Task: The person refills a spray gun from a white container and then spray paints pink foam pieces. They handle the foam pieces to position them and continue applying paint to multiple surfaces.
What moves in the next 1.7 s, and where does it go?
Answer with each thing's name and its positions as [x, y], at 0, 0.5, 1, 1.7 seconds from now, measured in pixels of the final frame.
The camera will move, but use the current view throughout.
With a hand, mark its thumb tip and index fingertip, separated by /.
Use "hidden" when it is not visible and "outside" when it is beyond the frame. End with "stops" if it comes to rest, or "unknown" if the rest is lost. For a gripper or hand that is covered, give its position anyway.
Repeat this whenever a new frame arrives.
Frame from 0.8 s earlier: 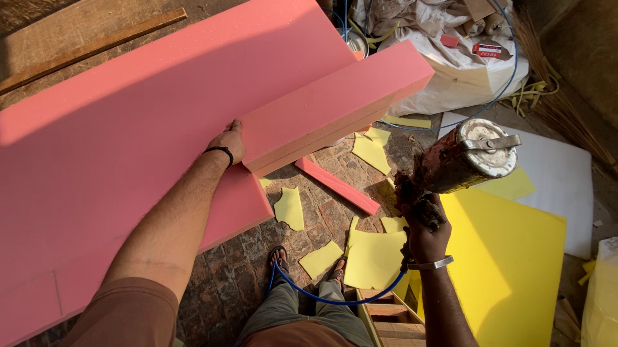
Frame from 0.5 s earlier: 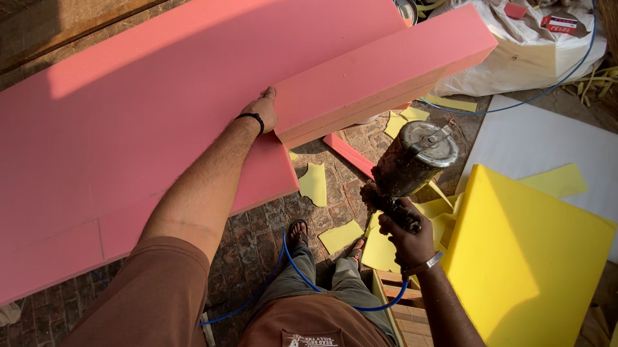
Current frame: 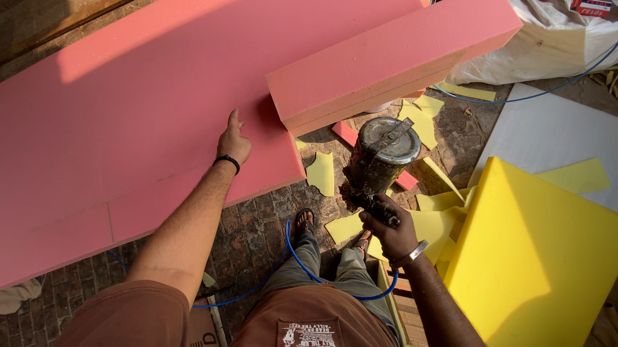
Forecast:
metal spray gun with blue hose: [378, 162] [372, 163] [364, 160] [368, 162]
left hand: [236, 144]/[231, 107] [224, 162]/[218, 132] [229, 167]/[223, 137] [228, 170]/[223, 143]
right hand: [362, 215]/[374, 194] [356, 214]/[372, 193] [347, 209]/[362, 188] [349, 209]/[367, 187]

